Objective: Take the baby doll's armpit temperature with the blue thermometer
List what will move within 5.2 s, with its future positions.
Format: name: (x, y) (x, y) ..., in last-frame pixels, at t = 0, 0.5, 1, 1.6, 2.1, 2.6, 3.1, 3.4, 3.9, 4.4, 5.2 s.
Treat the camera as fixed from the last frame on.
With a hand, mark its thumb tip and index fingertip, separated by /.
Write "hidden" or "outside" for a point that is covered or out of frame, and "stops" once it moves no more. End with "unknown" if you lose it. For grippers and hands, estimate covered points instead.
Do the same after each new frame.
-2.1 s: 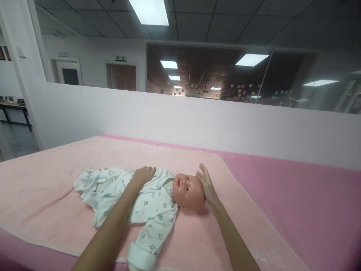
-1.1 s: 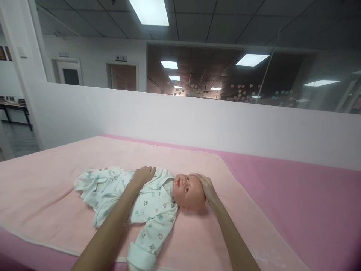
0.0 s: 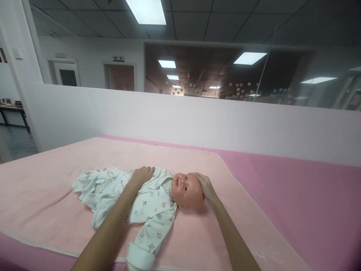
blue-tipped thermometer: hidden hidden hidden hidden hidden (166, 159) (159, 164) (158, 166) (158, 168) (158, 167) (180, 224)
left hand: (153, 170)/(153, 173) (153, 170)/(153, 174) (151, 159)/(155, 160) (158, 166)/(157, 161) (158, 165)/(157, 159) (164, 178)/(168, 166) (151, 162)/(152, 166) (152, 163)/(151, 170) (151, 162)/(153, 170) (151, 163)/(154, 169) (166, 178)/(167, 180)
right hand: (193, 172)/(188, 174) (194, 172)/(188, 172) (195, 172)/(191, 170) (193, 172)/(190, 167) (165, 171)/(164, 174) (189, 154)/(188, 162) (183, 161)/(185, 174) (183, 162)/(188, 175) (182, 162)/(188, 179) (182, 161)/(188, 177) (194, 235)/(192, 249)

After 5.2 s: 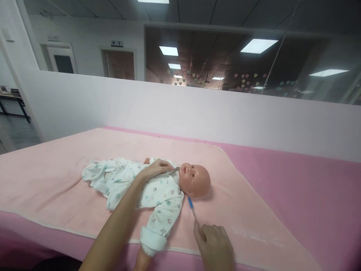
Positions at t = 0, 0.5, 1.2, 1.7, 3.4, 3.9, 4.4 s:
blue-tipped thermometer: (194, 213) (186, 202) (191, 206) stops
left hand: (174, 169)/(174, 172) (168, 171)/(172, 174) (165, 171)/(169, 170) (169, 173)/(171, 174) (167, 173)/(168, 173) (168, 175)/(170, 175) (163, 179)/(168, 173)
right hand: (203, 222)/(200, 234) (182, 204)/(186, 213) (167, 178)/(167, 169) (170, 176)/(169, 170) unknown

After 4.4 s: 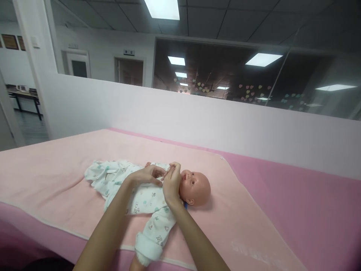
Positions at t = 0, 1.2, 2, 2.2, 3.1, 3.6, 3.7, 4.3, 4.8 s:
left hand: (162, 185)/(167, 179) (147, 185)/(154, 177) (146, 185)/(153, 178) (148, 184)/(154, 177) (130, 183)/(136, 178) (138, 184)/(142, 178) (138, 184)/(141, 180) stops
right hand: (171, 169)/(168, 166) (156, 182)/(152, 181) (156, 182)/(153, 179) (155, 184)/(152, 180) (146, 186)/(140, 183) (144, 184)/(142, 185) (144, 183)/(142, 184) stops

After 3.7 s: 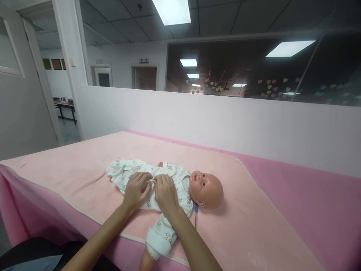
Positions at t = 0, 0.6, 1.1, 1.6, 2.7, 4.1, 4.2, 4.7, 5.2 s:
blue-tipped thermometer: (196, 219) (196, 219) (196, 219) (196, 219) (196, 219) (209, 219) (219, 197) (230, 168) (206, 188)
left hand: (150, 182)/(153, 178) (148, 183)/(153, 179) (149, 183)/(153, 180) (146, 184)/(151, 180) (149, 182)/(151, 179) (184, 169)/(186, 167) (184, 169)/(187, 168) (185, 171)/(188, 172) (185, 171)/(188, 172)
right hand: (156, 181)/(154, 183) (157, 181)/(155, 183) (158, 181)/(156, 182) (158, 181)/(156, 181) (159, 181)/(157, 182) (222, 218)/(224, 234) (241, 195)/(250, 219) (224, 165)/(242, 186) (224, 169)/(244, 190)

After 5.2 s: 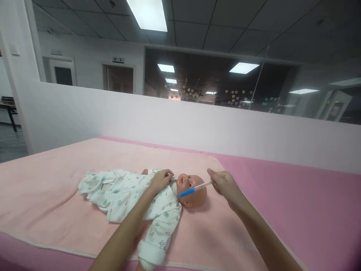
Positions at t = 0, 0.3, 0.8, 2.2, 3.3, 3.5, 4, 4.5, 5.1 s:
blue-tipped thermometer: (196, 188) (196, 184) (203, 180) hidden (187, 213) stops
left hand: (171, 175)/(174, 176) (172, 175)/(174, 176) (172, 175)/(174, 176) (167, 188)/(168, 188) (165, 182)/(167, 183) (164, 182)/(165, 185) (152, 169)/(153, 171) (152, 184)/(155, 186) (152, 185)/(153, 187)
right hand: (208, 169)/(223, 184) (208, 169)/(225, 183) (209, 168)/(225, 183) (179, 203)/(182, 213) (167, 186)/(160, 183) (167, 185)/(160, 181) (162, 186)/(155, 181) (157, 186)/(155, 190) (157, 187)/(154, 187)

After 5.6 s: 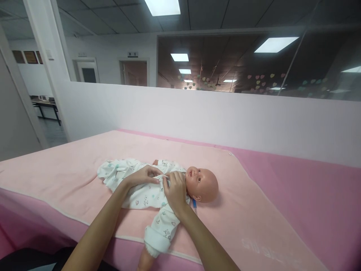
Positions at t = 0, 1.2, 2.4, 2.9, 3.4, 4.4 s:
left hand: (160, 181)/(165, 177) (144, 165)/(146, 168) (141, 183)/(143, 185) (141, 180)/(145, 178) (144, 181)/(147, 178) (144, 181)/(149, 177)

